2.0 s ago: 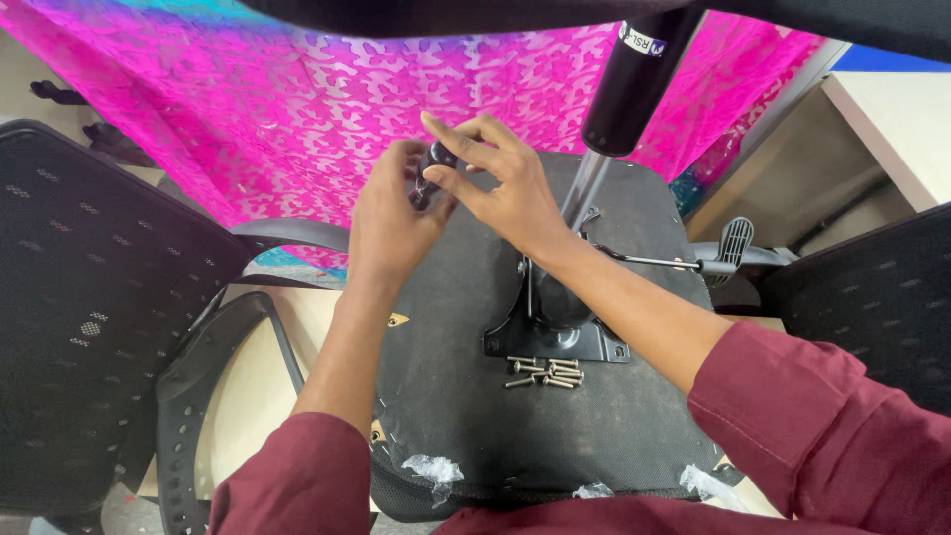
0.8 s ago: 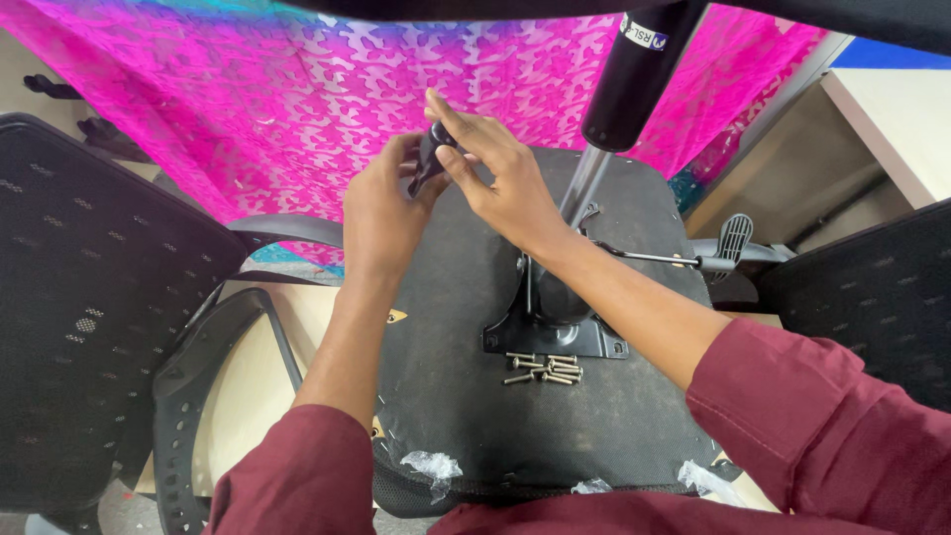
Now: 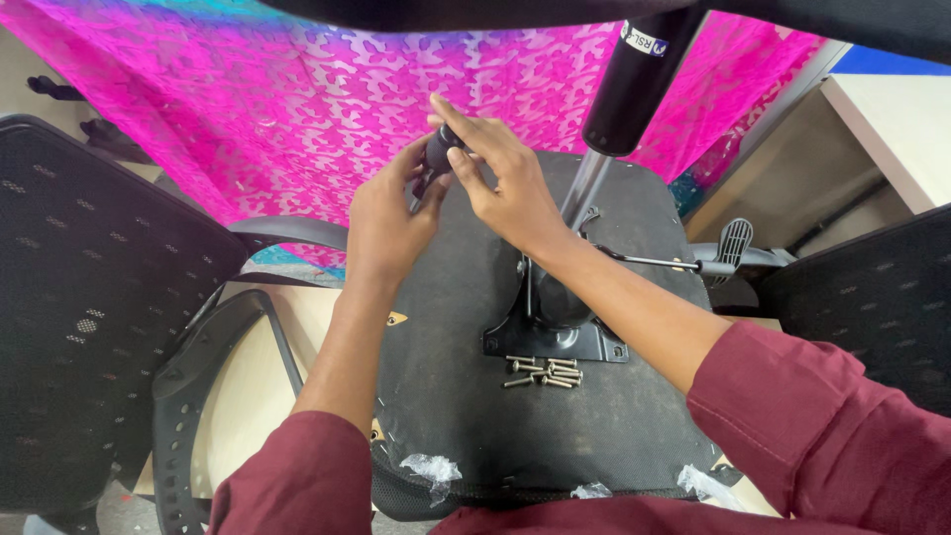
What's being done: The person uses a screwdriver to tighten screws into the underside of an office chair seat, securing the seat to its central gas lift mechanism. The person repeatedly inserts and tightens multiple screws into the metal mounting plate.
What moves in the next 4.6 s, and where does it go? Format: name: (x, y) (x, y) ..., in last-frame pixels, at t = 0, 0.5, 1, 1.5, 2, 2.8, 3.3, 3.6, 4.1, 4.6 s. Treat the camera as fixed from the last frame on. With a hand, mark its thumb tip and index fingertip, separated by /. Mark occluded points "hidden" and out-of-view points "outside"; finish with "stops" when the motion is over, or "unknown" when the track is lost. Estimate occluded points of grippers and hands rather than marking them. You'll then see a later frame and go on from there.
left hand: (454, 178)/(432, 133) (451, 182)/(420, 139) (450, 186)/(422, 121) (443, 187)/(423, 135) (450, 188)/(418, 150) (452, 185)/(421, 148) (451, 186)/(419, 147) (453, 182)/(432, 128) (448, 183)/(431, 137) (441, 189)/(422, 141)
right hand: (445, 153)/(432, 93) (443, 159)/(429, 102) (441, 161)/(427, 107) (439, 165)/(430, 107) (437, 166)/(431, 108) (448, 156)/(437, 99) (442, 163)/(435, 102) (440, 153)/(450, 84) (446, 162)/(436, 101) (440, 165)/(421, 112)

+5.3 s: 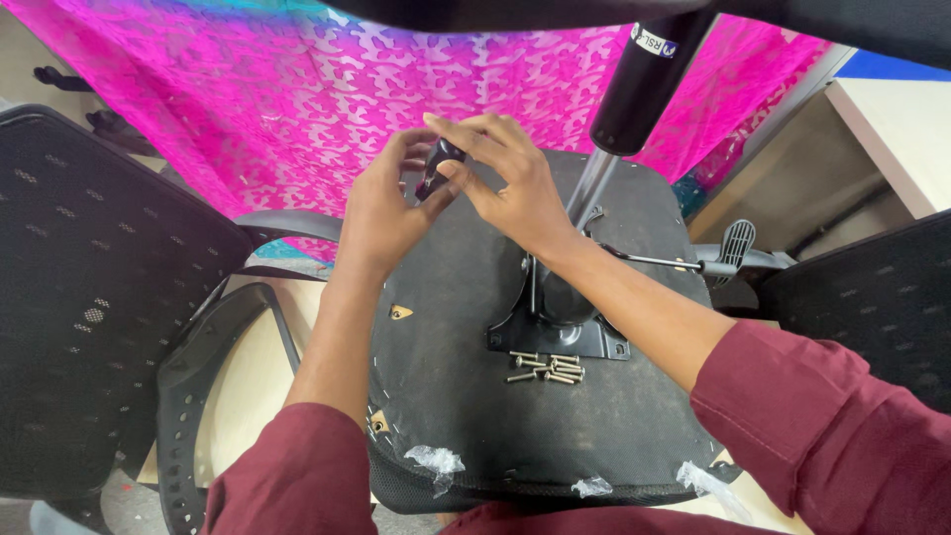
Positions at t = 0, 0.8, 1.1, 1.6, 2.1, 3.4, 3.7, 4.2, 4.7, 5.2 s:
black-handled screwdriver: (431, 178) (432, 173) (431, 173) (438, 168) (435, 167) (444, 164) stops
left hand: (458, 188)/(428, 136) (448, 193)/(427, 150) (451, 184)/(437, 139) (458, 182)/(434, 136) (456, 176)/(434, 131) (459, 181)/(439, 140) (470, 178)/(447, 135) (469, 175)/(446, 125) (463, 175)/(443, 116) (464, 173)/(445, 129)
right hand: (441, 173)/(431, 117) (437, 173)/(434, 107) (453, 156)/(438, 104) (451, 157)/(441, 98) (443, 171)/(443, 104) (463, 147)/(455, 91) (453, 149)/(444, 96) (460, 145)/(451, 96) (461, 146)/(454, 86) (458, 146)/(452, 87)

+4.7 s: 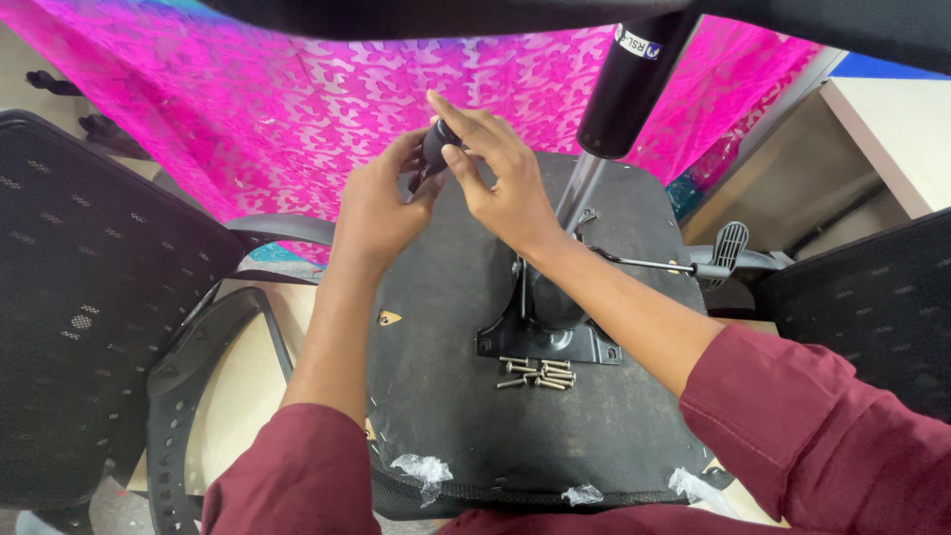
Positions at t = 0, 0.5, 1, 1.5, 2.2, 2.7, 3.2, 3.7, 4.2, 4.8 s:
left hand: (447, 179)/(425, 119) (447, 178)/(427, 133) (447, 186)/(430, 132) (453, 182)/(433, 126) (449, 181)/(426, 137) (450, 183)/(427, 138) (437, 183)/(425, 142) (440, 185)/(424, 139) (442, 186)/(427, 137) (449, 184)/(417, 144)

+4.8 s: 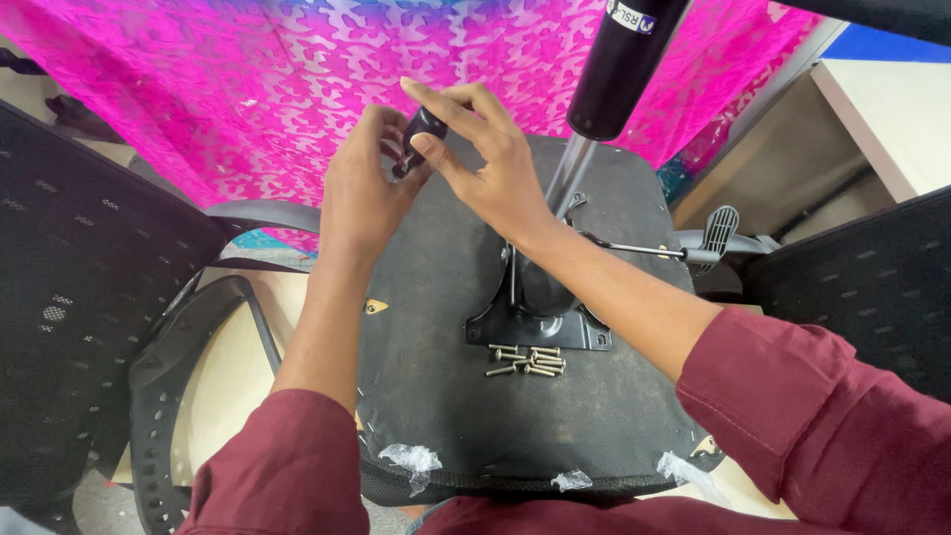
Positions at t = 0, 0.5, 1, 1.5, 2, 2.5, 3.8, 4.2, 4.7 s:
left hand: (433, 167)/(400, 124) (423, 179)/(397, 136) (428, 176)/(409, 117) (425, 169)/(410, 117) (425, 166)/(409, 120) (424, 164)/(411, 110) stops
right hand: (417, 146)/(411, 83) (413, 144)/(406, 86) (415, 143)/(409, 84) (421, 134)/(414, 73) (427, 126)/(422, 62) (435, 125)/(428, 64) (432, 120)/(440, 50) (428, 119)/(433, 50) (433, 116)/(443, 43)

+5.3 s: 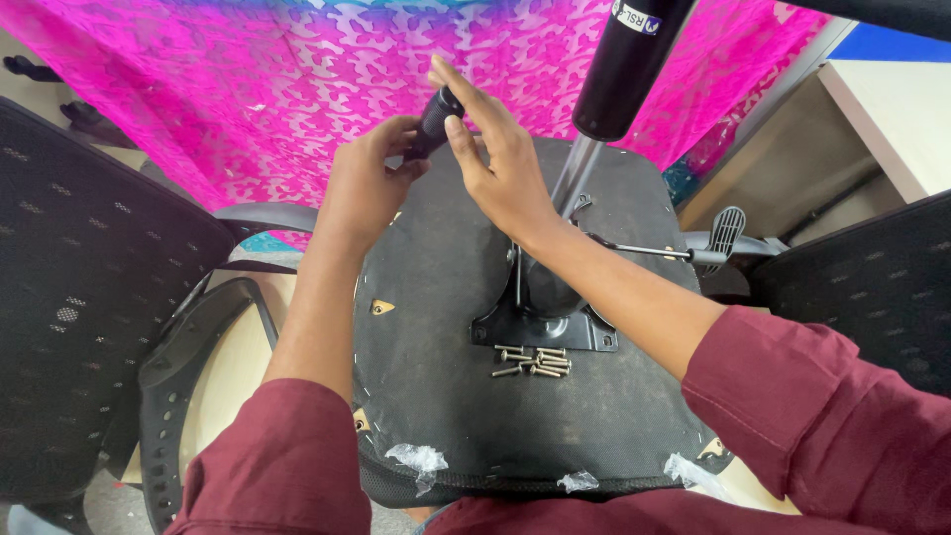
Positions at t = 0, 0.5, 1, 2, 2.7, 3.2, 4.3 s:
left hand: (428, 165)/(419, 120) (436, 167)/(425, 121) (435, 169)/(420, 122) (433, 169)/(417, 122) (444, 171)/(422, 122) (393, 213)/(393, 189) (408, 204)/(391, 207)
right hand: (443, 117)/(440, 50) (439, 125)/(437, 57) (433, 130)/(443, 57) (427, 137)/(431, 65) (433, 131)/(428, 76) (456, 103)/(468, 52) (460, 108)/(469, 54)

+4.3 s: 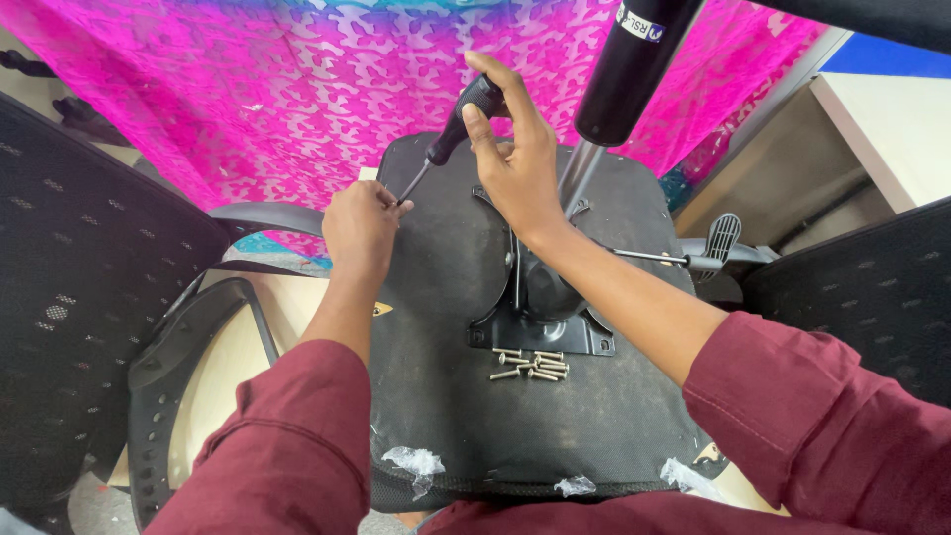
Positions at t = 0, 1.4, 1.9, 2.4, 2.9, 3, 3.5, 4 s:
black-handled screwdriver: (443, 147) (644, 324) (654, 332) (648, 329) (648, 329) (650, 329) (671, 321) (674, 323)
silver screw: (394, 208) hidden hidden hidden hidden hidden (481, 342) (481, 342)
silver screw: hidden hidden hidden (560, 360) (561, 361) (565, 352) (637, 345) (614, 334)
left hand: (408, 205)/(390, 208) (518, 357)/(517, 335) (563, 387)/(561, 367) (566, 387)/(555, 371) (569, 371)/(560, 363) (574, 360)/(567, 353) (634, 348)/(633, 340) (615, 339)/(615, 327)
right hand: (464, 109)/(474, 55) (715, 278)/(701, 265) (733, 309)/(720, 297) (726, 310)/(714, 299) (725, 309)/(715, 297) (727, 310)/(717, 298) (742, 320)/(722, 316) (743, 321)/(728, 317)

